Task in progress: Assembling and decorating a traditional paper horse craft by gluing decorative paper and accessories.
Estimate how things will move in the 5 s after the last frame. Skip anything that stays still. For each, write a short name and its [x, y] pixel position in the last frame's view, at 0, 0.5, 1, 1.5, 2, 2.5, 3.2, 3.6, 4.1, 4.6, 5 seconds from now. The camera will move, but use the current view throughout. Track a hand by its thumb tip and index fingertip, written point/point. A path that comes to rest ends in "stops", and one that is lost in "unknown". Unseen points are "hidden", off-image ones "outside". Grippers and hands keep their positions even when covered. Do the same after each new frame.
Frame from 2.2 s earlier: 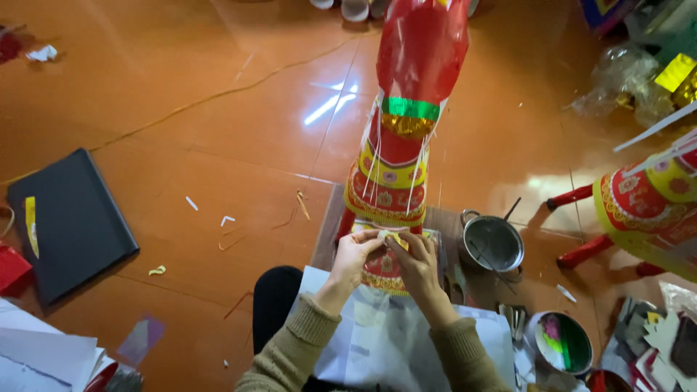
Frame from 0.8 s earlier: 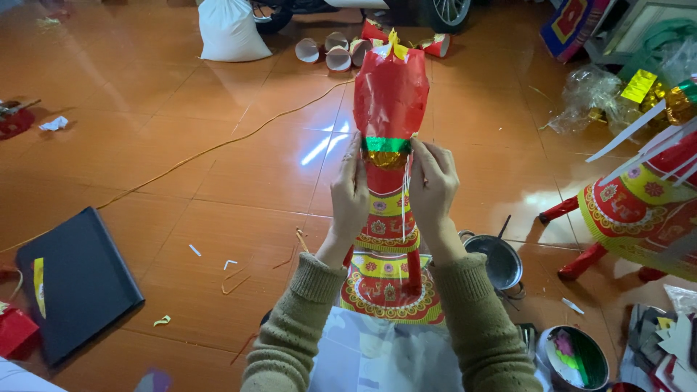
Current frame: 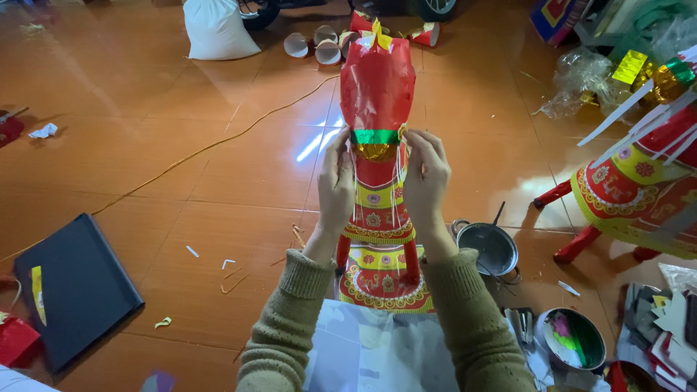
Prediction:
paper eye cutout: hidden hidden hidden hidden hidden hidden hidden hidden hidden [522, 340] [495, 332]
small yellow paper flower: [402, 132] [417, 143] stops
left hand: [349, 151]/[349, 125] [324, 154]/[328, 141] [366, 295]/[368, 291] [401, 319]/[403, 321] [399, 325]/[396, 329] [398, 324]/[401, 324] [393, 322]/[397, 321] [393, 322]/[396, 321] [392, 322]/[394, 321] [497, 348]/[513, 337] [487, 343]/[492, 335]
right hand: [413, 145]/[402, 132] [417, 188]/[423, 159] [522, 384]/[525, 384] outside outside [549, 369]/[540, 370] [543, 366]/[543, 366] [547, 367]/[546, 369] [560, 370]/[558, 369] [528, 352]/[527, 347] [505, 349]/[503, 348]

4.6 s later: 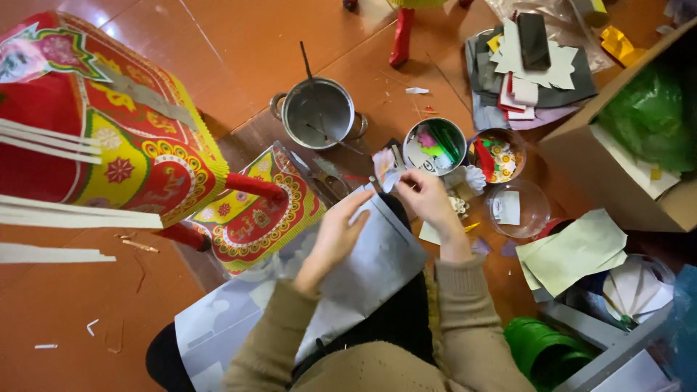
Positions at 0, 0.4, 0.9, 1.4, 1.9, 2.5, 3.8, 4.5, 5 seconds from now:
paper eye cutout: [390, 180] [363, 193] [306, 241] [299, 242] [278, 251] [63, 300] outside outside outside
paper eye cutout: [428, 166] [428, 166] [429, 163] [431, 161] [432, 159] [429, 118] outside outside outside
left hand: [367, 213]/[373, 194] [361, 209]/[360, 199] [305, 242]/[301, 236] [296, 245]/[296, 240] [276, 255]/[274, 248] [64, 298]/[46, 304] outside outside outside
right hand: [399, 187]/[397, 182] [379, 201]/[376, 202] [443, 148]/[441, 154] [435, 155]/[438, 159] [435, 164]/[439, 155] [426, 126]/[426, 114] outside outside outside

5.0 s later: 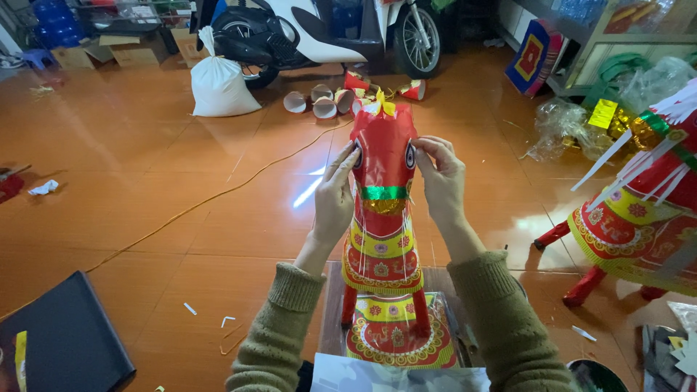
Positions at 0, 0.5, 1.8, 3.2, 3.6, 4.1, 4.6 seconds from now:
left hand: [347, 169]/[361, 149] [331, 180]/[346, 165] [324, 240]/[323, 218] [368, 350]/[369, 338] [363, 336]/[356, 343] [340, 333]/[337, 332] [346, 324]/[347, 318]
right hand: [414, 151]/[413, 142] [424, 162]/[423, 153] [463, 266]/[459, 254] outside outside outside outside

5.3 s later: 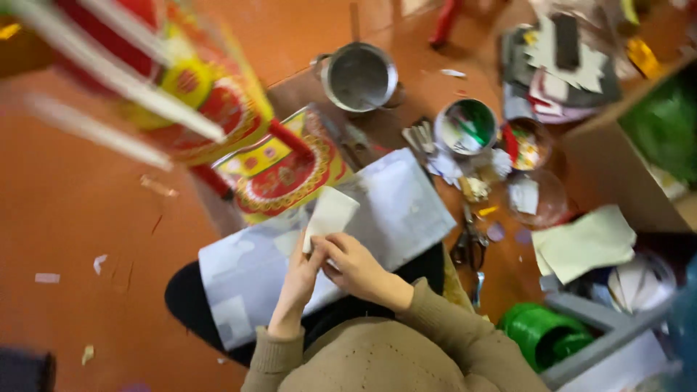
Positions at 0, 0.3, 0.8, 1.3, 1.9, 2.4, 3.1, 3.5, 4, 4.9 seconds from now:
white paper piece: [330, 217] [300, 260] [289, 284] [299, 301] [302, 304] [305, 286] [310, 286] [304, 280] [304, 276] [305, 287]
left hand: [323, 245]/[315, 222] [293, 267]/[298, 249] [274, 290]/[276, 265] [285, 315]/[292, 301] [292, 311]/[307, 278] [316, 281]/[324, 283] [313, 279]/[325, 301] [314, 277]/[325, 291] [315, 275]/[320, 285] [310, 277]/[324, 296]
right hand: [319, 261]/[316, 247] [324, 234]/[320, 210] [327, 263]/[323, 262] [339, 269]/[324, 266] [341, 270]/[318, 288] [322, 254]/[308, 252] [309, 272]/[312, 272] [313, 264]/[319, 252] [313, 263]/[320, 256] [305, 262]/[307, 271]

